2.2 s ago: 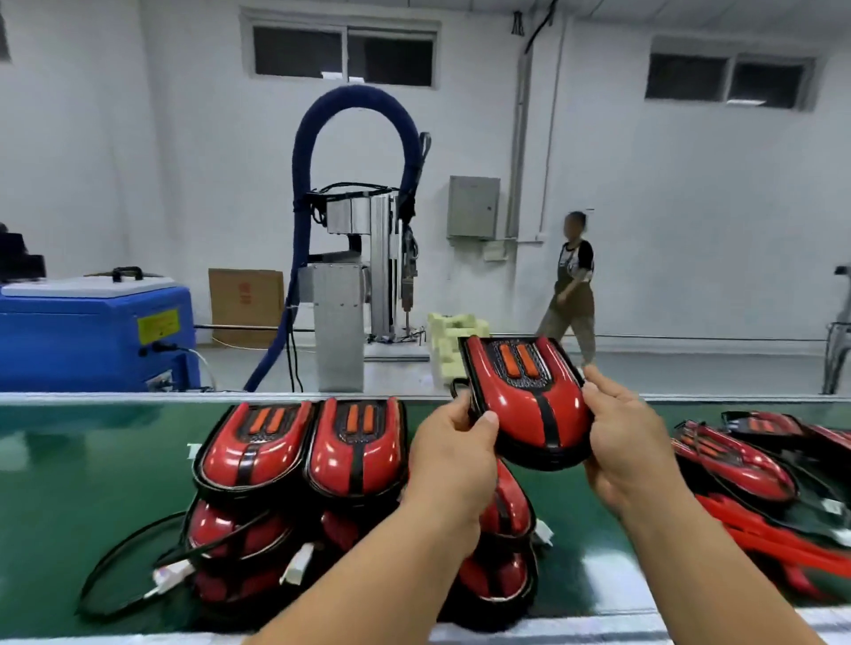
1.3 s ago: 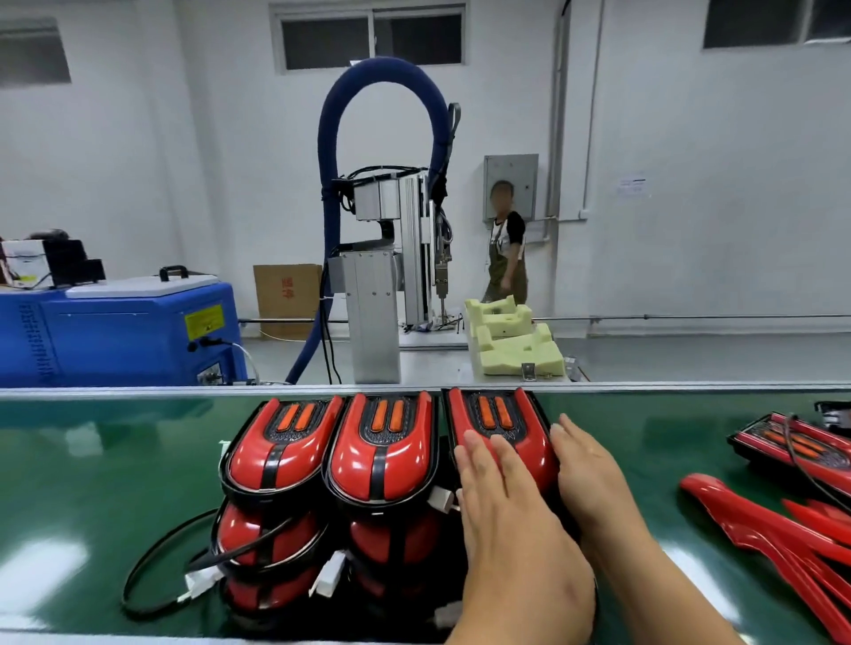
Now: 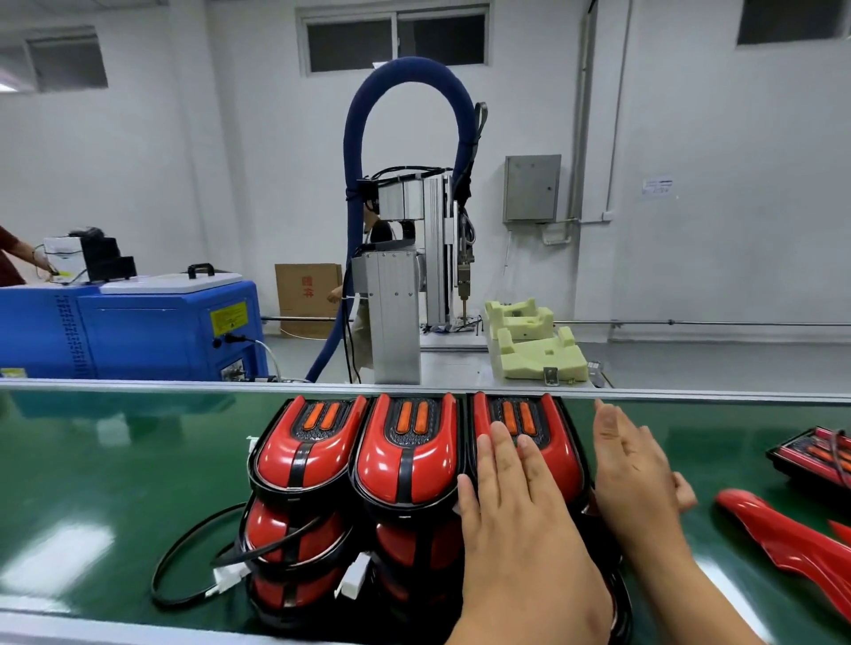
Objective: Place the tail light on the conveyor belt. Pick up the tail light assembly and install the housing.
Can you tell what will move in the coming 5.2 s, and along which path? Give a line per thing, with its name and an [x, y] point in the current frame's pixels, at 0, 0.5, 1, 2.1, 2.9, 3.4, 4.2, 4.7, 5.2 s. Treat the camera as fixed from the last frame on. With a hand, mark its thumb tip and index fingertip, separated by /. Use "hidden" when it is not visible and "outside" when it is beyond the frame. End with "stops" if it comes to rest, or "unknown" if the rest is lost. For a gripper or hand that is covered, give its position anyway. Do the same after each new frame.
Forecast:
red and black tail light: [527, 443] [436, 444] hidden hidden hidden hidden hidden hidden hidden
left hand: [566, 533]/[509, 419] [398, 455]/[362, 361] outside unknown
right hand: [604, 404]/[588, 396] [450, 366]/[439, 384] outside unknown

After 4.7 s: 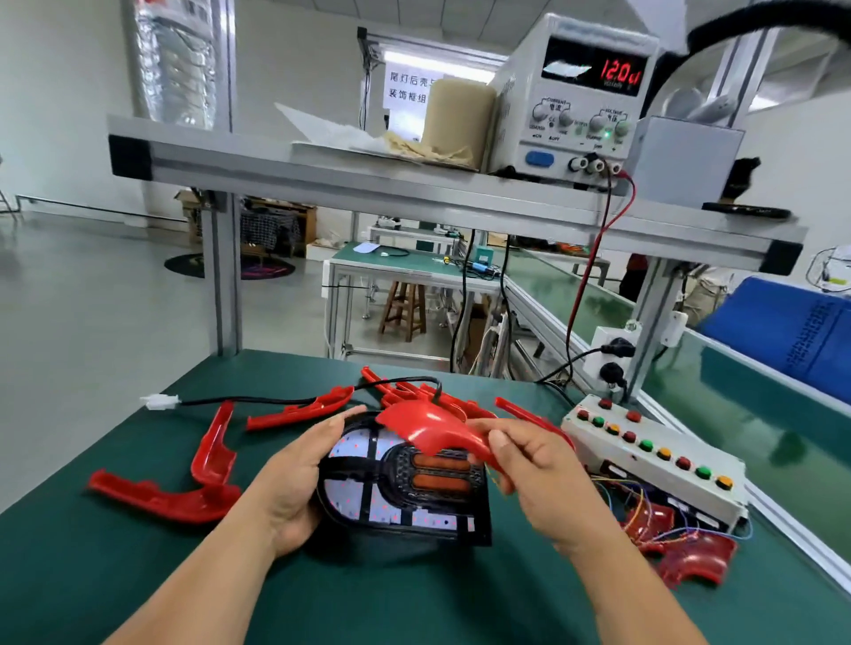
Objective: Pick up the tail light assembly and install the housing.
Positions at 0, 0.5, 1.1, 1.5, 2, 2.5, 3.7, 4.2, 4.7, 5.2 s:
curved red lens cover: [436, 430] [399, 435] [408, 435] [401, 432] [406, 437] [410, 435] [407, 437] [392, 434] stops
curved red lens cover: [693, 560] [693, 560] [693, 560] [693, 560] [693, 560] [693, 560] [693, 560] [693, 560] [671, 579] [770, 582]
left hand: [350, 417]/[374, 412] [356, 410]/[384, 403] [371, 432]/[371, 411] [359, 428]/[363, 414] [362, 420]/[377, 417] [394, 454]/[381, 413] [362, 424]/[376, 422] [354, 431]/[367, 430] [348, 428]/[373, 434] [344, 422]/[375, 432]
right hand: [487, 435]/[465, 427] [440, 429]/[427, 418] [471, 415]/[487, 430] [468, 493]/[496, 517] [465, 439]/[465, 433] [459, 442]/[465, 431] [475, 423]/[449, 442] [586, 438]/[592, 469] [661, 537]/[702, 565] [763, 569]/[775, 589]

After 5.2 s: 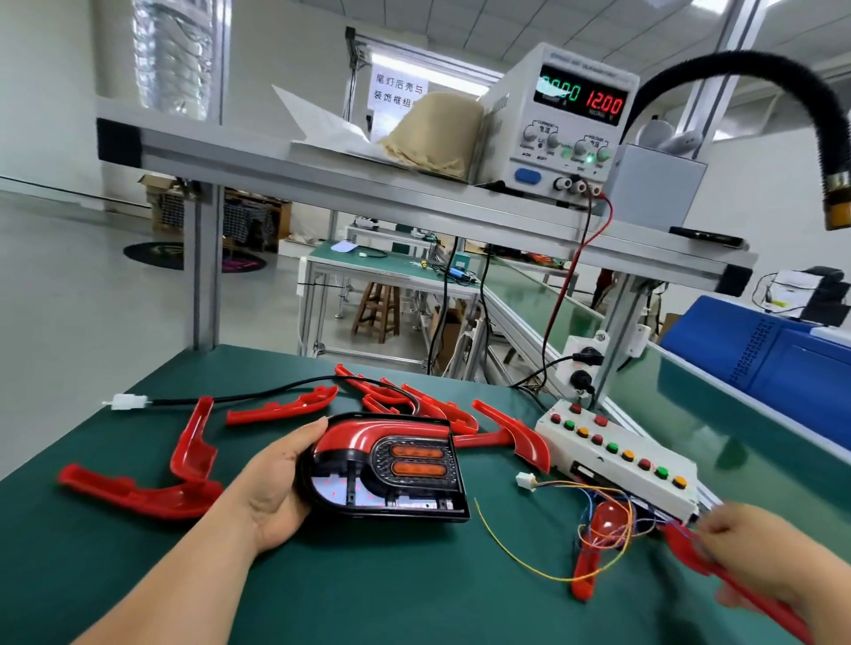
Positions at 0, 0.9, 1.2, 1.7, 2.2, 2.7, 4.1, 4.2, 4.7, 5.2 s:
black tail light assembly with cable: [386, 468] [383, 470] [383, 470] [383, 470] [383, 470] [385, 465] [388, 459] [390, 457] [400, 450] [400, 444]
curved red lens cover: [376, 432] [375, 436] [375, 436] [375, 436] [375, 436] [378, 436] [389, 417] [391, 413] [399, 407] [398, 400]
curved red lens cover: [718, 569] [661, 558] stops
curved red lens cover: [141, 496] [141, 496] [118, 489] [393, 430] [371, 481] [367, 486] [365, 486] [365, 487] [369, 476] [369, 474]
left hand: [331, 420]/[360, 431] [290, 451]/[297, 438] [223, 502]/[242, 495] [345, 415]/[359, 400] [327, 457]/[337, 452] [350, 480]/[342, 457] [345, 440]/[339, 399] [366, 466]/[341, 396] [390, 483]/[342, 386] [386, 469]/[343, 381]
right hand: [712, 559]/[721, 577] [614, 510]/[615, 496] [578, 410]/[578, 423] [452, 438]/[445, 436] [429, 461]/[441, 484] [429, 468]/[440, 475] [417, 509]/[421, 447] [413, 505]/[422, 441] [431, 501]/[424, 464] [427, 491]/[427, 454]

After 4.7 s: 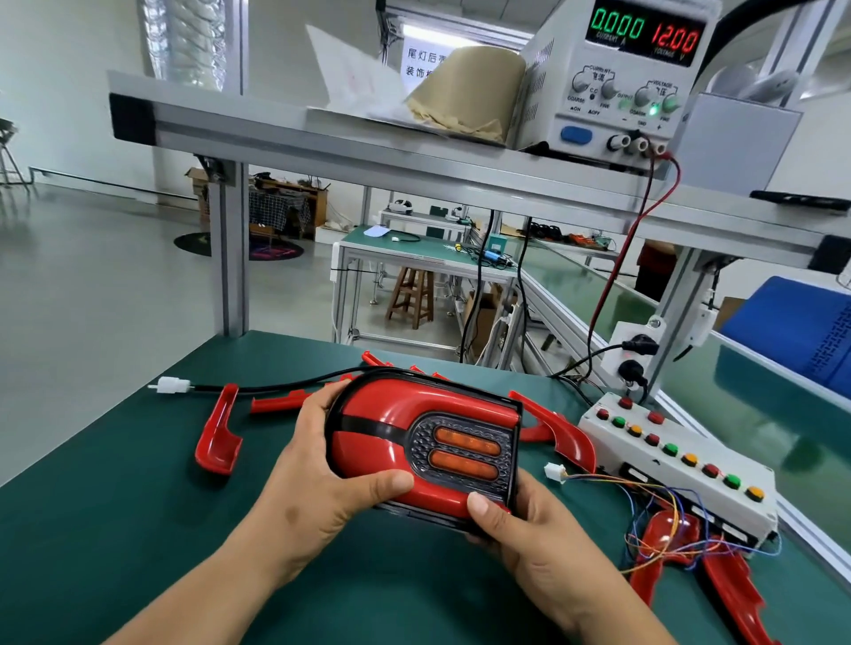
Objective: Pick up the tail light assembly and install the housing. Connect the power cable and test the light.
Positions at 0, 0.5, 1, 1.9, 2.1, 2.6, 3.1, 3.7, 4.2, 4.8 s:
black tail light assembly with cable: [425, 448] [425, 442] [436, 429] [431, 451] [409, 491] [445, 493] [455, 484] [322, 394] [276, 387] [331, 450]
curved red lens cover: [425, 400] [424, 393] [435, 382] [451, 396] [451, 455] [484, 454] [493, 449] [353, 374] [319, 375] [363, 448]
curved red lens cover: [394, 473] [394, 469] [408, 455] [391, 469] [357, 507] [399, 484] [406, 463] [284, 363] [246, 364] [318, 415]
left hand: [412, 490]/[361, 377] [407, 474]/[362, 372] [402, 455]/[354, 371] [373, 417]/[385, 404] [373, 428]/[383, 420] [390, 374]/[427, 456] [408, 336]/[434, 399] [306, 409]/[324, 402] [267, 381]/[269, 401] [335, 405]/[310, 406]
right hand: [460, 509]/[454, 463] [455, 498]/[456, 453] [455, 497]/[458, 443] [432, 508]/[434, 447] [507, 442]/[443, 450] [466, 466]/[440, 496] [469, 465]/[439, 462] [560, 430]/[520, 455] [570, 424]/[516, 455] [584, 411]/[555, 423]

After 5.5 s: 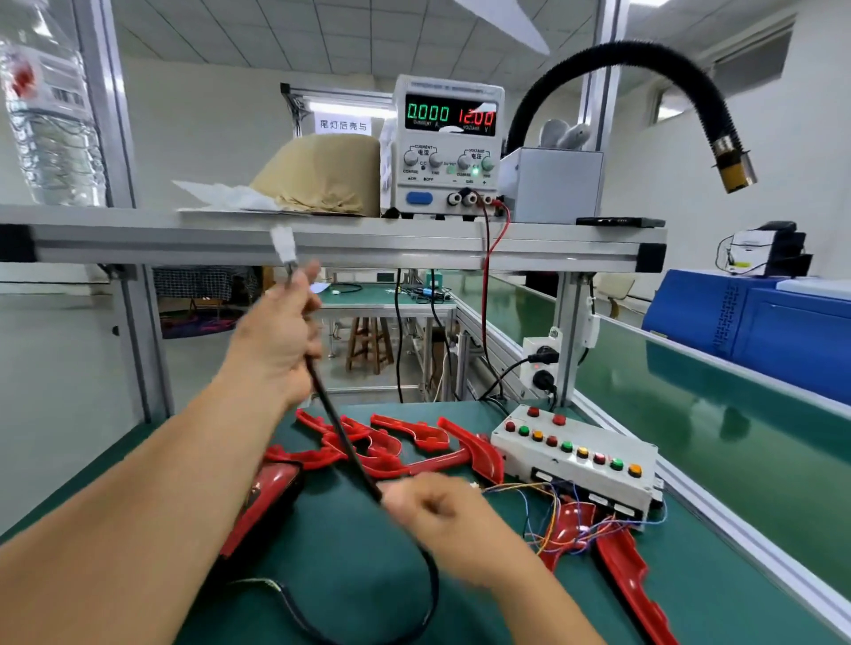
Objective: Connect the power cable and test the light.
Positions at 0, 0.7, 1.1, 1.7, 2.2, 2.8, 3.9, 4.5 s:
black tail light assembly with cable: [259, 505] [259, 505] [259, 505] [259, 505] [259, 505] [234, 514] [307, 469] [316, 475]
curved red lens cover: [263, 497] [263, 497] [263, 497] [263, 497] [263, 497] [260, 500] [341, 443] [349, 452]
curved red lens cover: [207, 498] [191, 511] [191, 511] [191, 511] [191, 511] [212, 485] [270, 457] [282, 462]
white test connector with colored wires: hidden [457, 483] [437, 466] [428, 475] [436, 481] [470, 462] stops
left hand: [302, 267]/[324, 264] [394, 449]/[412, 450] [386, 440]/[378, 492] [398, 447]/[375, 480] [382, 453]/[391, 421] [224, 465]/[176, 458] [315, 466]/[304, 448] [324, 479]/[314, 449]
right hand: [381, 488]/[387, 515] [469, 476]/[465, 479] [440, 470]/[434, 461] [435, 477]/[442, 489] [451, 474]/[451, 486] [478, 467]/[495, 403] [463, 471]/[490, 407] [459, 470]/[489, 400]

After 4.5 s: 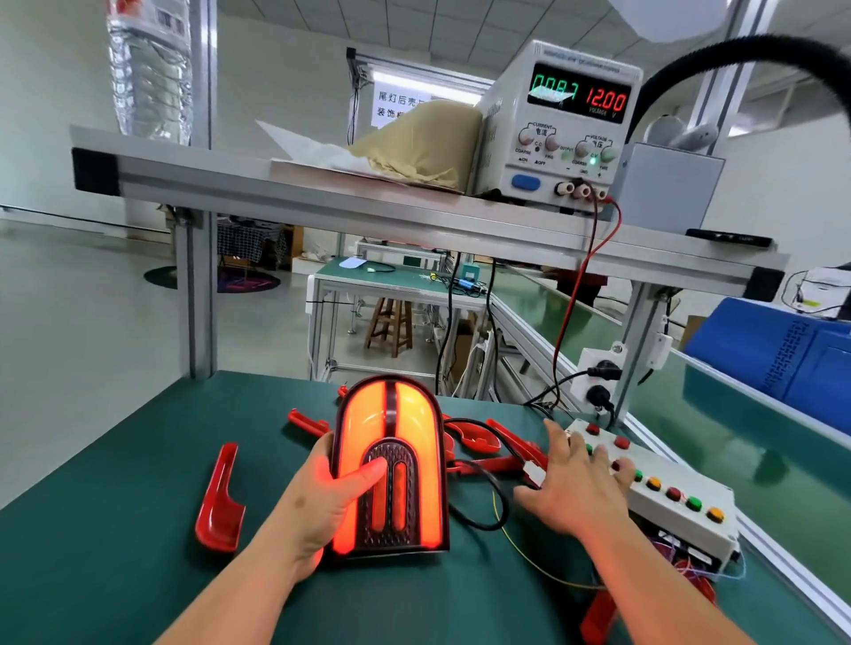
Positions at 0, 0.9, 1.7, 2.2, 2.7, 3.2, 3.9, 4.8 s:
black tail light assembly with cable: [390, 468] [385, 469] [385, 469] [387, 467] [388, 467] [388, 468] [388, 468] [377, 483]
curved red lens cover: [425, 450] [421, 451] [421, 450] [422, 447] [422, 448] [424, 448] [423, 446] [409, 465]
curved red lens cover: [352, 448] [349, 452] [348, 453] [350, 451] [350, 452] [350, 451] [351, 452] [343, 467]
left hand: [387, 471]/[371, 435] [335, 431]/[365, 436] [336, 430]/[367, 434] [337, 429]/[364, 431] [337, 429]/[361, 432] [338, 429]/[364, 432] [336, 429]/[365, 431] [333, 432]/[339, 469]
right hand: [514, 480]/[552, 411] [531, 468]/[563, 416] [568, 493]/[606, 451] [520, 480]/[558, 448] [506, 474]/[546, 440] [508, 479]/[549, 439] [507, 477]/[546, 451] [538, 476]/[549, 466]

